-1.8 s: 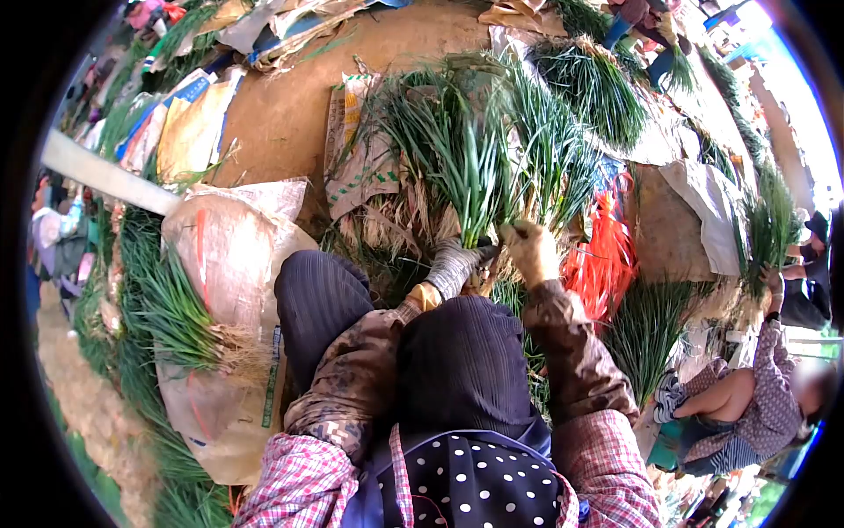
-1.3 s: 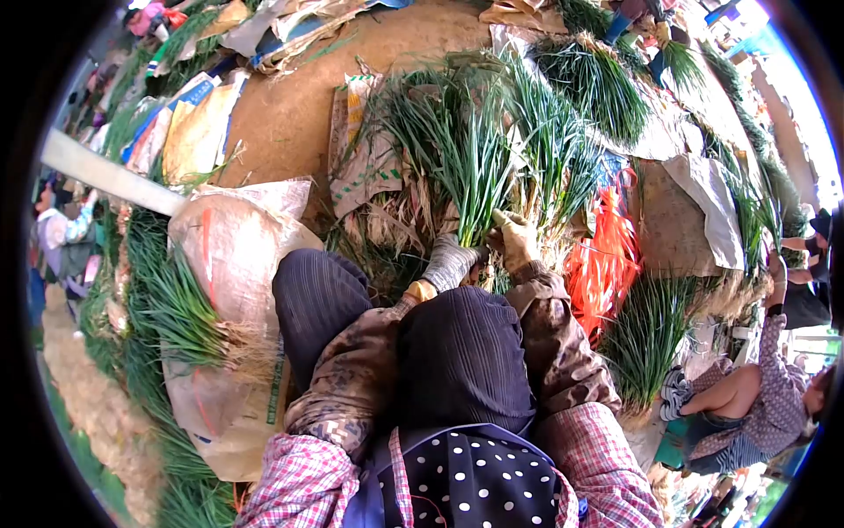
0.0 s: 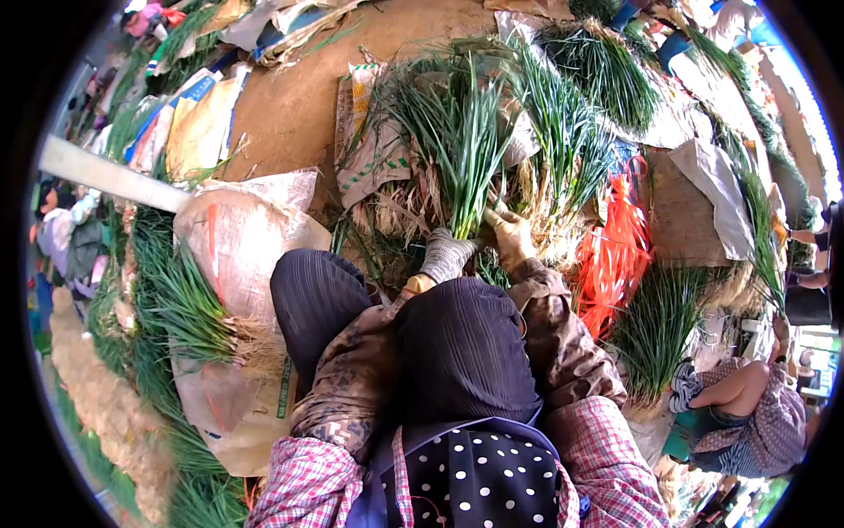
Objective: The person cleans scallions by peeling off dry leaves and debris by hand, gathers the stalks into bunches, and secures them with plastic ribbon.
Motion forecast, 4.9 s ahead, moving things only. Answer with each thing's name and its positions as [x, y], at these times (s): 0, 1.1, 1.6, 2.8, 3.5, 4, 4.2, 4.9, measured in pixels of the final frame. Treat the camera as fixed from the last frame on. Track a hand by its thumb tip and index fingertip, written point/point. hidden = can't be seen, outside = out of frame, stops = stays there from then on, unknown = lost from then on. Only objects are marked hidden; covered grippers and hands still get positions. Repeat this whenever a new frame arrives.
bunch of green scallions: [467, 174] [485, 180] [481, 170] [466, 173] [471, 175] [478, 174] [491, 181] [480, 166]
left hand: [480, 241]/[459, 243] [505, 243]/[487, 249] [496, 240]/[481, 240] [495, 237]/[483, 234] [498, 235]/[492, 230] [508, 235]/[504, 232] [518, 251]/[506, 258] [494, 241]/[477, 240]
right hand: [488, 215]/[487, 214] [498, 270]/[499, 267] [508, 259]/[509, 261] [499, 218]/[499, 215] [556, 199]/[564, 197] [563, 232]/[557, 229] [534, 242]/[532, 245] [501, 217]/[505, 217]

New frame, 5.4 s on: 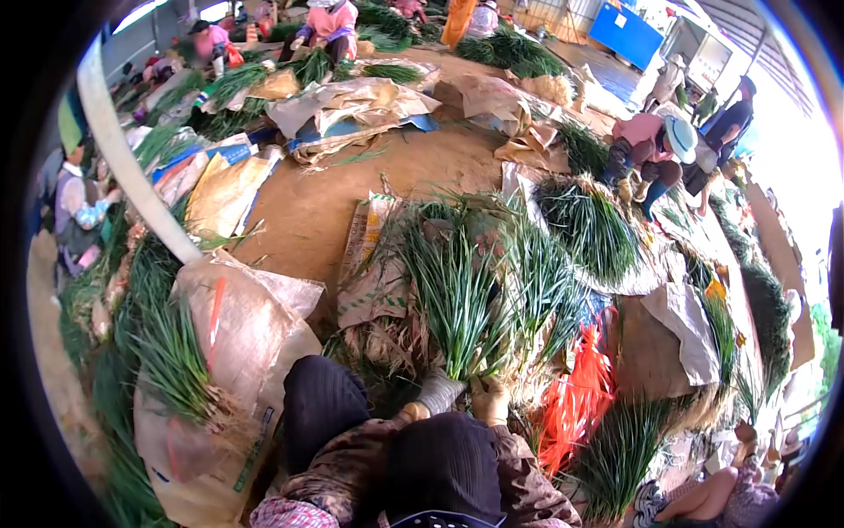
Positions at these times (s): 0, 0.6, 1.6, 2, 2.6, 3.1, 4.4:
left hand: [471, 382]/[459, 376] [481, 381]/[479, 381] [469, 372]/[467, 367] [472, 376]/[470, 370] [473, 377]/[472, 370] [486, 381]/[483, 368] [480, 371]/[477, 365]
right hand: [473, 377]/[474, 379] [492, 360]/[490, 364] [473, 493]/[475, 493] [520, 350]/[527, 349] [517, 396]/[519, 401] [504, 389]/[509, 395] [525, 349]/[532, 354]

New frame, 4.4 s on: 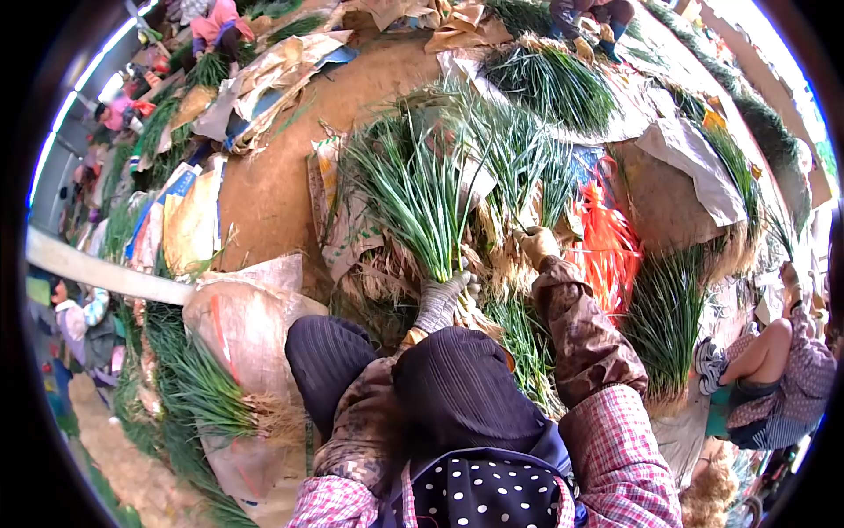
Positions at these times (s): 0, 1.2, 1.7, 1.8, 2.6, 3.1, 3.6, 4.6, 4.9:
bunch of green scallions: [434, 222] [430, 215] [427, 229] [428, 231] [432, 230] [401, 217] [420, 225] [425, 213] [427, 218]
left hand: [468, 271]/[466, 266] [469, 278]/[465, 265] [470, 278]/[460, 271] [470, 280]/[459, 277] [468, 284]/[458, 278] [450, 265]/[446, 256] [460, 272]/[456, 284] [461, 272]/[458, 271] [464, 272]/[465, 272]
right hand: [517, 230]/[528, 233] [470, 255]/[473, 247] [499, 242]/[492, 245] [482, 243]/[480, 245] [505, 352]/[513, 339] [503, 342]/[506, 341] [494, 200]/[502, 199] [479, 288]/[482, 289] [470, 305]/[472, 292]

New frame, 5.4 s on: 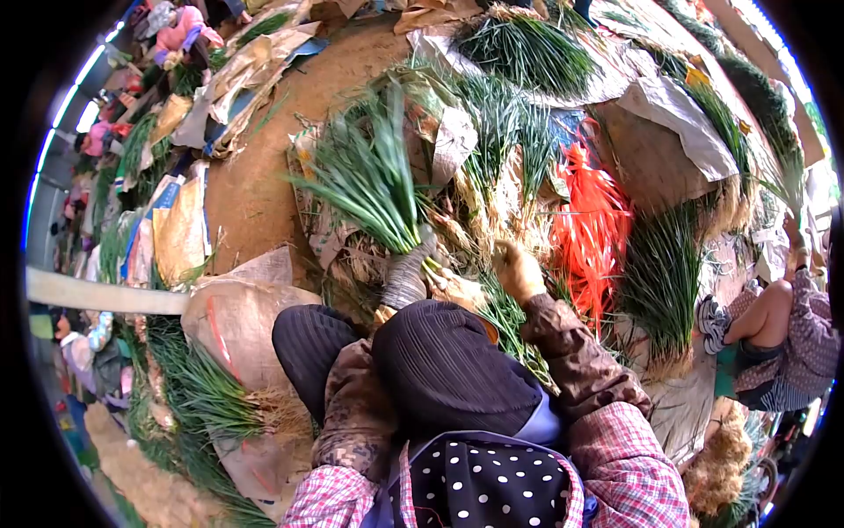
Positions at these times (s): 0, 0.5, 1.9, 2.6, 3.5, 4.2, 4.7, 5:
bunch of green scallions: [384, 201] [409, 204] [402, 198] [417, 204] [418, 196] [411, 205] [410, 214] [411, 205]
left hand: [436, 240]/[436, 240] [449, 248]/[449, 244] [447, 251]/[446, 248] [460, 256]/[449, 254] [446, 259]/[453, 259] [453, 257]/[452, 250] [447, 257]/[442, 250] [449, 253]/[444, 248]
right hand: [494, 262]/[499, 248] [477, 263]/[479, 259] [498, 232]/[500, 221] [461, 236]/[464, 231] [454, 233]/[452, 233] [473, 230]/[469, 227] [443, 243]/[449, 235] [458, 248]/[461, 251]

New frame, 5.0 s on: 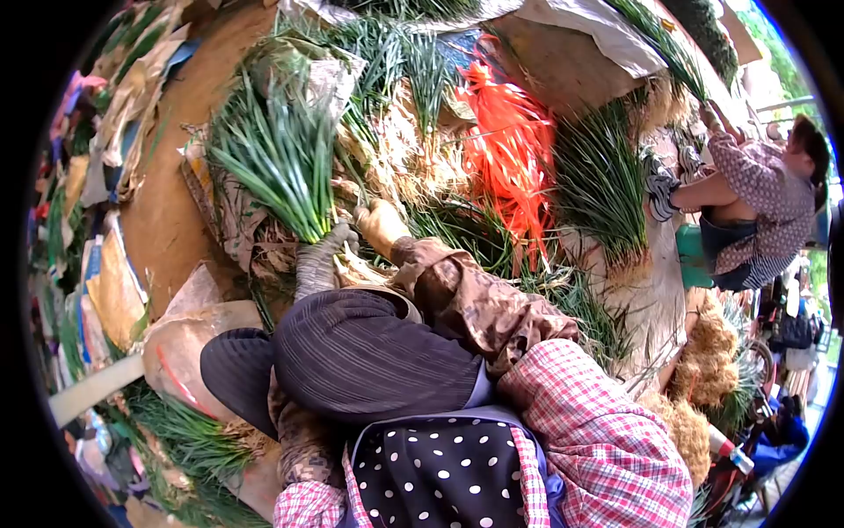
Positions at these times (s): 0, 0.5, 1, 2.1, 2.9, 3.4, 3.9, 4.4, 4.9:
bunch of green scallions: [291, 182] [243, 224] [259, 202] [265, 196] [276, 194] [267, 186] [271, 188] [274, 178] [243, 209]
left hand: [346, 220]/[342, 215] [329, 230]/[327, 226] [330, 221]/[328, 218] [324, 226]/[319, 228] [338, 235]/[336, 232] [350, 233]/[340, 223] [349, 249]/[338, 238] [344, 249]/[334, 239] [327, 253]/[324, 246]
right hand: [358, 209]/[364, 211] [363, 214]/[368, 182] [385, 212]/[384, 198] [373, 157]/[375, 157] [354, 263]/[354, 253] [326, 209]/[331, 209] [361, 206]/[365, 202] [396, 243]/[398, 242] [437, 274]/[436, 255]

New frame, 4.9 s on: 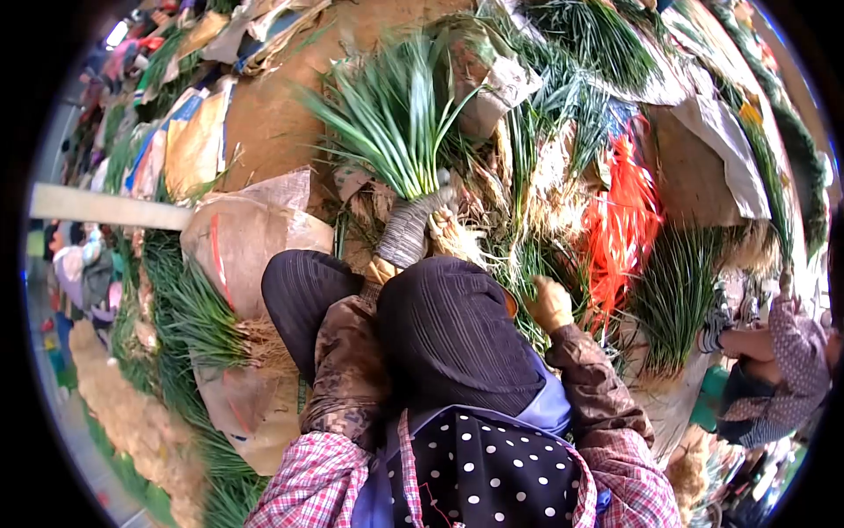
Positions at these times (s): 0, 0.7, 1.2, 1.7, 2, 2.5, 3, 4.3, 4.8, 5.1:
bunch of green scallions: [404, 145] [457, 168] [448, 160] [446, 167] [449, 157] [455, 160] [465, 161] [410, 140] [455, 161] [451, 157]
left hand: [460, 228]/[457, 220] [487, 229]/[482, 222] [482, 224]/[476, 218] [470, 236]/[442, 235] [463, 234]/[437, 231] [491, 226]/[464, 221] [492, 231]/[470, 227] [455, 188]/[456, 186] [488, 220]/[485, 222] [487, 217]/[484, 213]
right hand: [525, 297]/[532, 281] [488, 260]/[498, 257] [495, 194]/[480, 192] [474, 229]/[483, 226] [492, 280]/[497, 274] [510, 231]/[516, 234] [491, 202]/[494, 197] [513, 211]/[521, 208] [507, 243]/[507, 234] [503, 197]/[505, 195]

